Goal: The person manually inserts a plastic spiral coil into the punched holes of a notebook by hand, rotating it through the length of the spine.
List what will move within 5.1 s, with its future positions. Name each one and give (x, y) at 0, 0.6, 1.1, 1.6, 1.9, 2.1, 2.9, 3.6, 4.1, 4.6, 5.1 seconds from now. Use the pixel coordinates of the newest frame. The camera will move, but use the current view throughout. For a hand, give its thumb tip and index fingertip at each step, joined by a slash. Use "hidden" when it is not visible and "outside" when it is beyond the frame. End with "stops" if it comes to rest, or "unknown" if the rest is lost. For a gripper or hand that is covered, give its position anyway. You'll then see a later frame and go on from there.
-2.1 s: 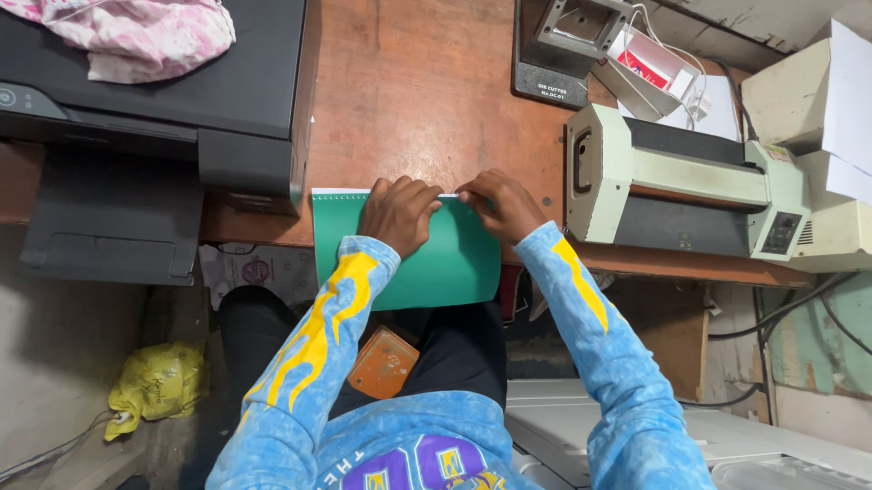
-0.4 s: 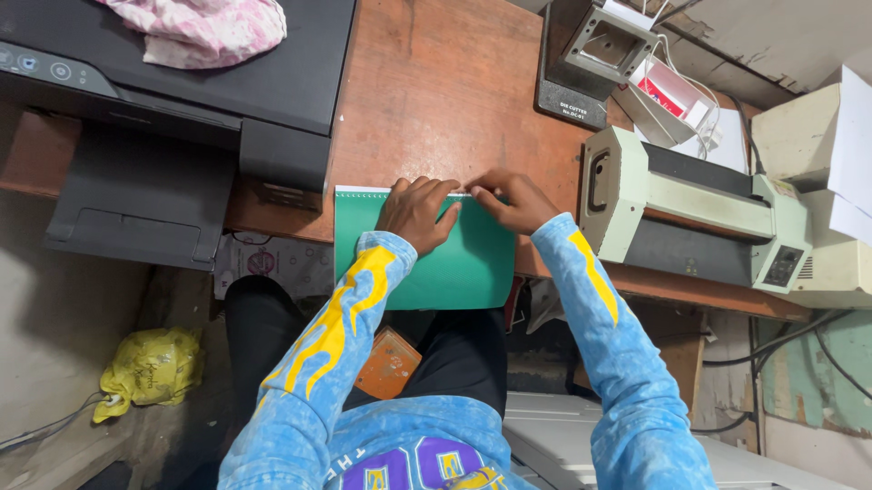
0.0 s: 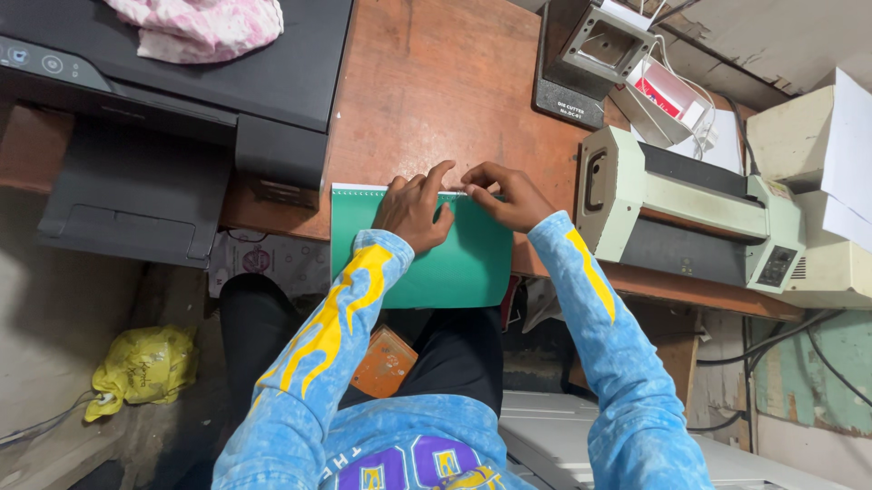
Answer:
left hand: (446, 208)/(451, 161) (445, 210)/(451, 160) (447, 211)/(453, 160) (445, 211)/(451, 157) (441, 209)/(448, 155) (439, 205)/(446, 155) (430, 200)/(438, 155) (425, 201)/(440, 165) (430, 210)/(429, 194) (428, 211)/(418, 201) (430, 211)/(419, 203)
right hand: (470, 197)/(467, 187) (461, 201)/(461, 189) (463, 199)/(458, 193) (461, 198)/(455, 192) (453, 205)/(452, 182) (463, 199)/(462, 196) (454, 202)/(451, 185) (449, 203)/(448, 190) (458, 211)/(458, 202) (443, 216)/(443, 203) (446, 207)/(448, 202)

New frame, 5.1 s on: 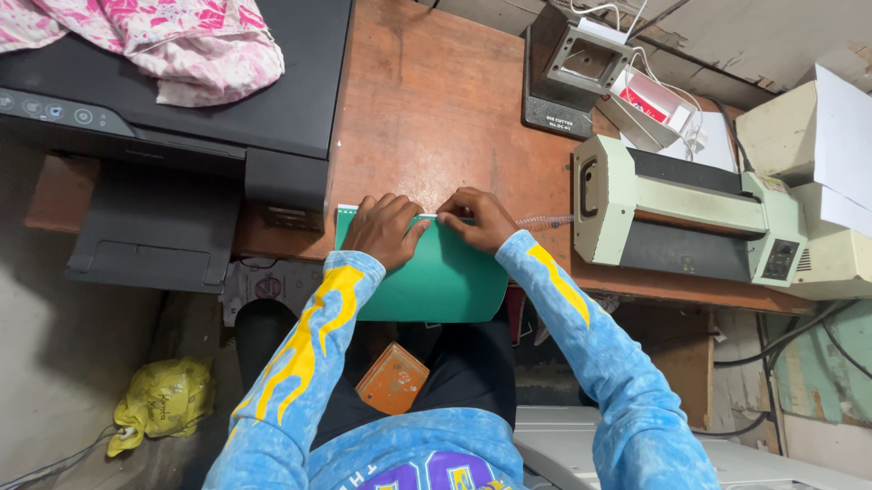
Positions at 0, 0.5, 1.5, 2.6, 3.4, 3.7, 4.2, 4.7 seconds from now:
left hand: (427, 224)/(416, 217) (425, 224)/(417, 216) (423, 223)/(418, 218) (423, 222)/(421, 214) (422, 224)/(426, 206) (420, 225)/(424, 194) (418, 226)/(418, 190) (418, 226)/(419, 187)

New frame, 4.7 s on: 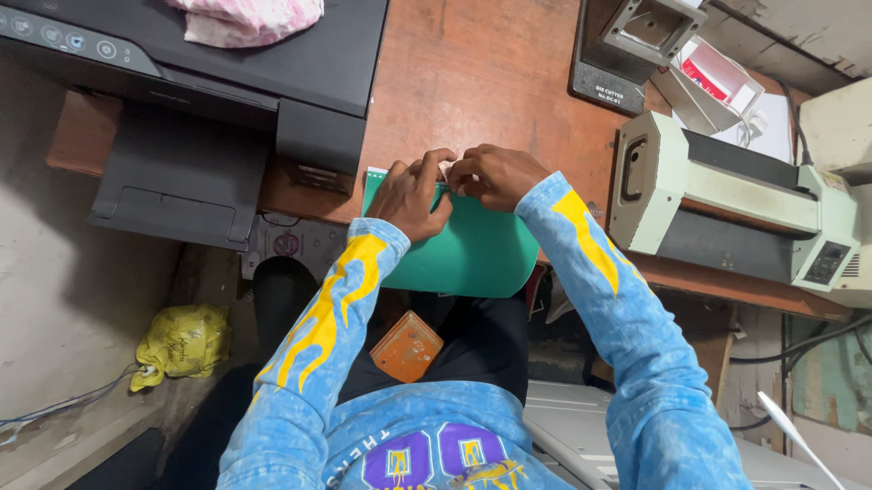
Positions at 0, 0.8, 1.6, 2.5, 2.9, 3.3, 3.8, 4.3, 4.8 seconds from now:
left hand: (443, 198)/(449, 156) (440, 199)/(445, 154) (431, 198)/(446, 154) (431, 196)/(444, 153) (419, 190)/(435, 151) (420, 192)/(436, 155) (419, 188)/(434, 152) (419, 190)/(432, 155) (426, 188)/(440, 160)
right hand: (465, 192)/(457, 187) (461, 191)/(451, 185) (457, 198)/(457, 187) (456, 188)/(454, 185) (453, 186)/(453, 175) (449, 188)/(453, 185) (452, 182)/(456, 186) (440, 189)/(442, 181) (440, 191)/(443, 189)

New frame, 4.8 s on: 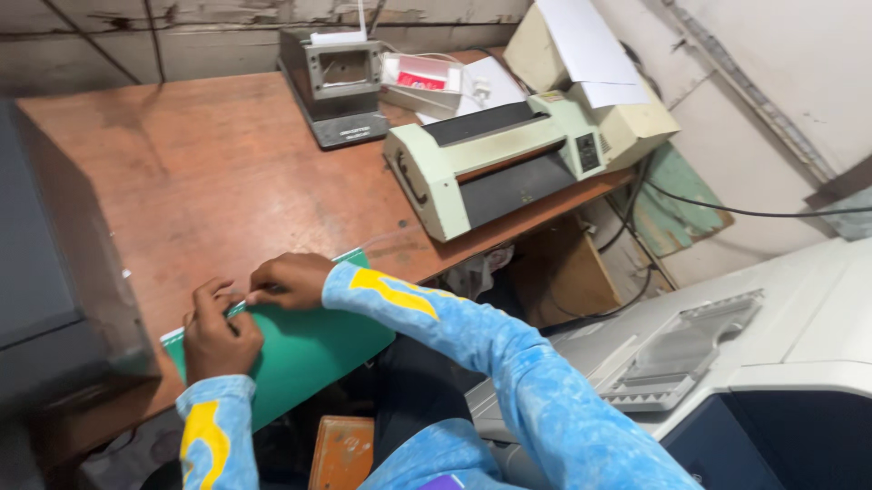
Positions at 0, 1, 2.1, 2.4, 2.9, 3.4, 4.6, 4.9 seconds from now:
green-covered punched notebook: (279, 347) (290, 333) (274, 327) stops
clear plastic spiral coil: (341, 257) (336, 250) (318, 232) stops
left hand: (233, 312)/(227, 281) (219, 304)/(212, 279) (215, 286)/(204, 288) (215, 284)/(206, 286) (217, 284)/(205, 283) (217, 284)/(205, 283) (210, 288)/(206, 283) (209, 286)/(205, 282)
right hand: (251, 305)/(258, 297) (256, 302)/(244, 283) (241, 273)/(236, 264) (238, 273)/(228, 265) (236, 277)/(219, 256) (237, 276)/(226, 260) (239, 273)/(238, 263) (224, 266)/(223, 260)

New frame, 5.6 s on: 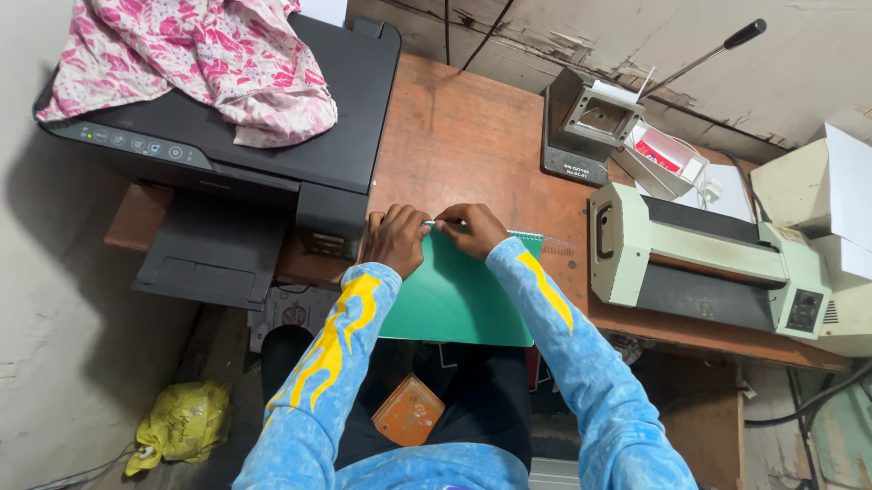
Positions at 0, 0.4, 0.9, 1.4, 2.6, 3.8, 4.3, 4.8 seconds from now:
left hand: (427, 229)/(426, 226) (425, 229)/(426, 224) (415, 235)/(422, 203) (420, 235)/(429, 208) (427, 228)/(407, 189) (433, 231)/(426, 224) stops

